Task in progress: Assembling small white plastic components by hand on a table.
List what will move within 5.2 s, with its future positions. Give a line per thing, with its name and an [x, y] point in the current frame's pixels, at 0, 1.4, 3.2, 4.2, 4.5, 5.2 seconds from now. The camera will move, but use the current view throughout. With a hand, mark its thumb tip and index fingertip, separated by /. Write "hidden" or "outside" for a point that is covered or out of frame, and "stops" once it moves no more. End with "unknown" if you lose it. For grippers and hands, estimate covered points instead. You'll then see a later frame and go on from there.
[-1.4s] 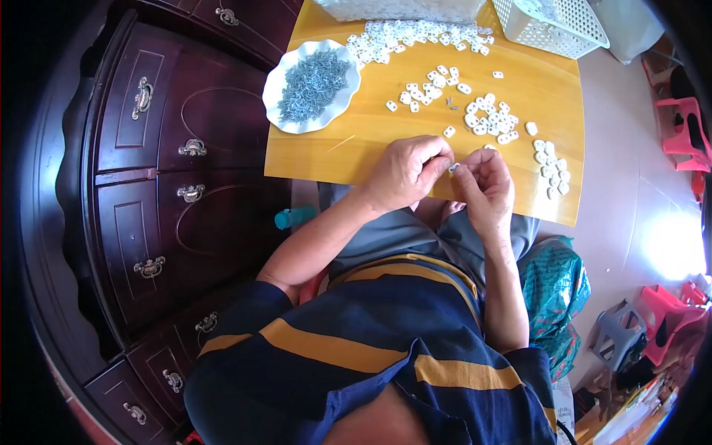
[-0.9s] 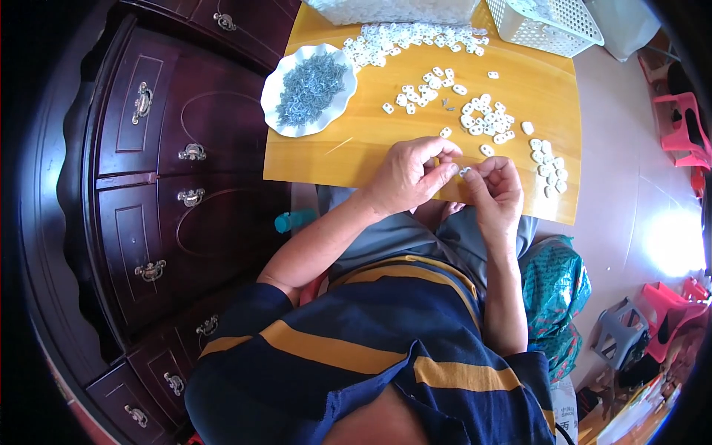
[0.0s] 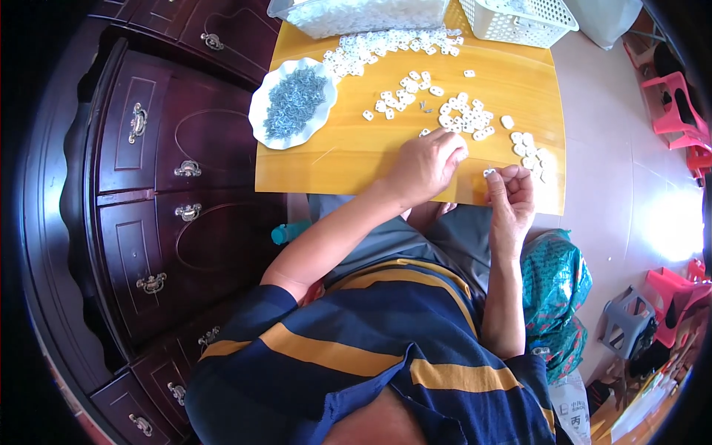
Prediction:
white plastic two-hole piece: [489, 172] [457, 171] [447, 181] stops
white plastic two-hole cover: hidden [442, 161] [444, 170] [450, 172] stops
left hand: [464, 152]/[460, 151] [437, 163]/[441, 154] [437, 168]/[446, 161] [446, 187]/[456, 160] [450, 184]/[454, 160] [449, 188]/[452, 164]
right hand: [493, 174]/[501, 173] [464, 171]/[470, 160] [451, 181]/[457, 173] [453, 175]/[448, 174] [457, 172]/[449, 172] [461, 170]/[448, 182]

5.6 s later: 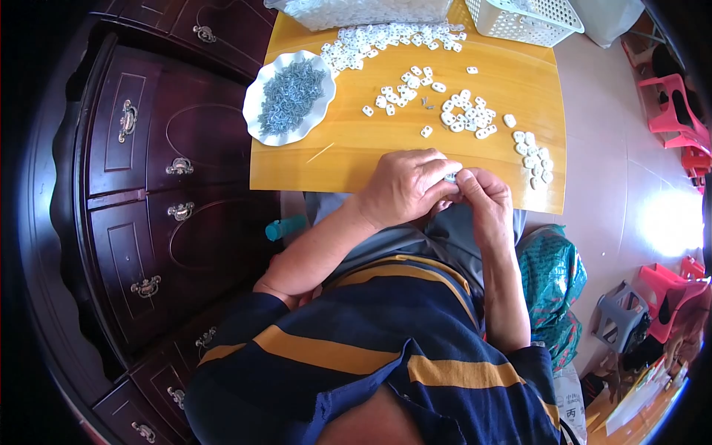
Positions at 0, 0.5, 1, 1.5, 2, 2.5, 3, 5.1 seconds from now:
white plastic two-hole piece: [451, 178] [486, 173] [498, 170] [509, 168] [520, 165] stops
white plastic two-hole cover: [451, 176] [486, 172] [498, 170] [509, 167] [520, 165] stops
white plastic two-hole piece: [426, 131] [426, 131] [427, 130] [427, 128] [428, 127] [425, 142] [422, 158] [431, 155]
left hand: [454, 187]/[455, 168] [436, 161]/[440, 140] [442, 132]/[441, 127] [441, 140]/[436, 138] [395, 167]/[392, 167] [395, 156]/[393, 156] [408, 152]/[410, 142] [385, 105]/[388, 96]
right hand: [461, 173]/[450, 184] [494, 169]/[492, 177] [509, 166]/[512, 164] [478, 164]/[482, 165] [430, 132]/[437, 125] [428, 140]/[436, 139] [427, 159]/[428, 154] [434, 155]/[439, 151]

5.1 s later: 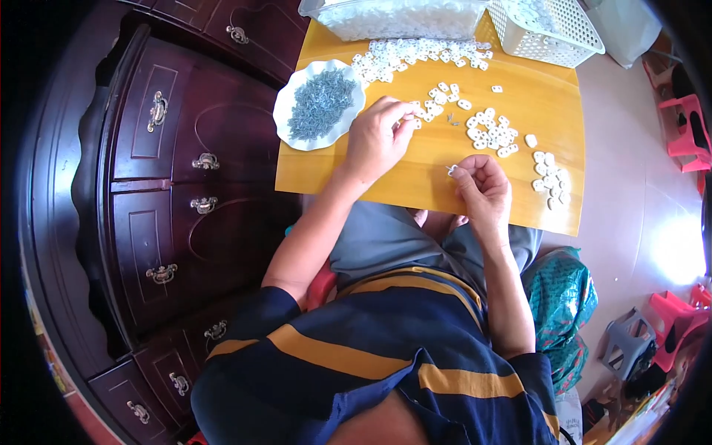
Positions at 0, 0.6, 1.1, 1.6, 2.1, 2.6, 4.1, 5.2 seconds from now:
white plastic two-hole cover: hidden hidden hidden [429, 139] [438, 161] [442, 167] [454, 172] [457, 168]
left hand: [411, 119]/[414, 110] [421, 114]/[420, 112] [419, 109]/[412, 109] [426, 133]/[430, 133] [436, 158]/[443, 155] [437, 167]/[444, 159] [452, 178]/[460, 165] [453, 177]/[467, 156]

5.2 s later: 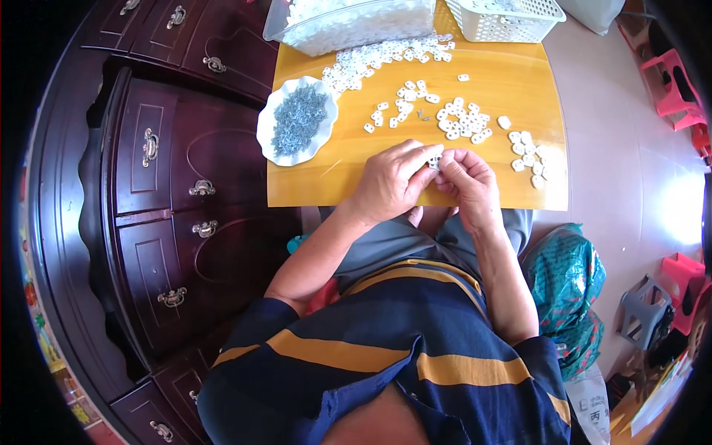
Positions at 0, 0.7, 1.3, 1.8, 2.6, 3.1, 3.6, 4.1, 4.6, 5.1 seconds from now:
white plastic two-hole piece: [434, 164] [436, 163] [438, 162] [439, 164] [458, 168] [502, 165] stops
white plastic two-hole cover: [434, 161] [436, 161] [439, 160] [439, 163] [458, 168] [502, 165] stops
small metal springs: hidden hidden hidden hidden [425, 119] [425, 119] [425, 119] [425, 119] [417, 137] [408, 157]
left hand: [430, 170]/[440, 148] [439, 172]/[445, 150] [442, 170]/[443, 157] [443, 170]/[445, 157] [429, 171]/[432, 151] [405, 136]/[405, 115] [407, 154]/[404, 148] [408, 160]/[406, 156] [408, 162]/[406, 158] [406, 157]/[406, 147]
right hand: [446, 158]/[441, 157] [446, 157]/[447, 156] [449, 158]/[451, 157] [450, 160]/[455, 159] [468, 166]/[470, 163] [514, 167]/[516, 160] [459, 139]/[460, 133] [439, 123]/[440, 117] [432, 119]/[435, 116] [418, 157]/[422, 157]

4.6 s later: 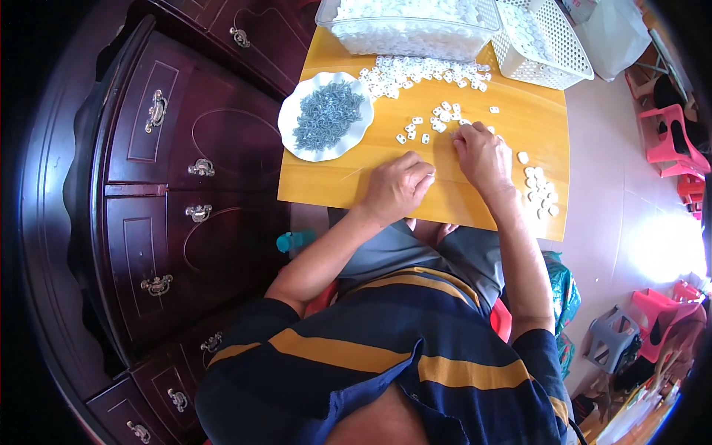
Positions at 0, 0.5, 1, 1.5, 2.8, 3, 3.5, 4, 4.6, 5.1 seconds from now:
small metal springs: [448, 157] [438, 175] [448, 187] [449, 187] [453, 191] [452, 188] [455, 191] [447, 183] [456, 184] [455, 182]
left hand: [431, 178]/[430, 174] [434, 174]/[437, 164] [440, 187]/[445, 183] [443, 186]/[442, 185] [448, 189]/[447, 190] [447, 187]/[445, 188] [446, 192]/[448, 190] [441, 183]/[439, 188] [415, 156]/[413, 156] [410, 146]/[407, 146]
right hand: [458, 142]/[460, 140] [447, 176]/[448, 177] [449, 187]/[445, 195] [451, 187]/[448, 193] [453, 188]/[449, 197] [452, 188]/[448, 195] [457, 187]/[452, 195] [451, 187]/[451, 190] [461, 183]/[458, 186] [459, 180]/[456, 185]

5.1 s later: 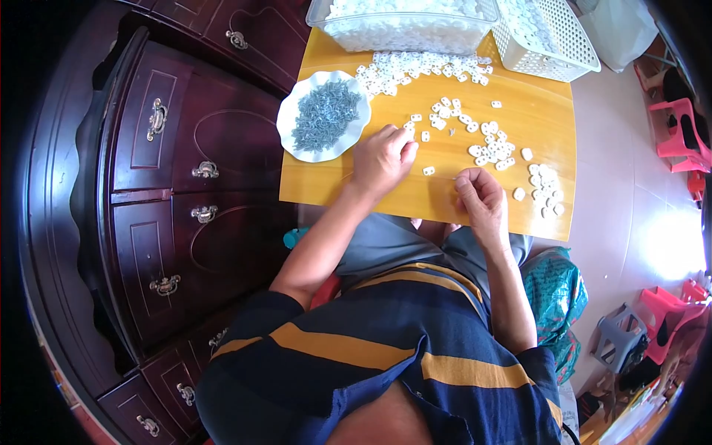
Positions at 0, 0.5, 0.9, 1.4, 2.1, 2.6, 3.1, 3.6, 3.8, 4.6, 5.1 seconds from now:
small metal springs: [455, 180] [448, 180] [439, 185] [443, 185] [443, 184] hidden hidden hidden hidden hidden hidden
left hand: [410, 143]/[407, 143] [419, 174]/[416, 171] [434, 189]/[435, 187] [437, 186]/[437, 184] [438, 185]/[435, 184] [438, 175]/[435, 174] [416, 121]/[415, 120] [435, 179]/[440, 165] [431, 185]/[435, 176] [403, 173]/[405, 169] [416, 178]/[416, 176]
right hand: [459, 178]/[457, 183] [451, 180]/[450, 183] [445, 186]/[443, 189] [447, 188]/[446, 191] [449, 186]/[452, 186] [448, 183]/[452, 182] [456, 185]/[459, 185] [448, 177]/[445, 182] [440, 177]/[434, 182] [429, 169]/[433, 165] [439, 168]/[441, 171]

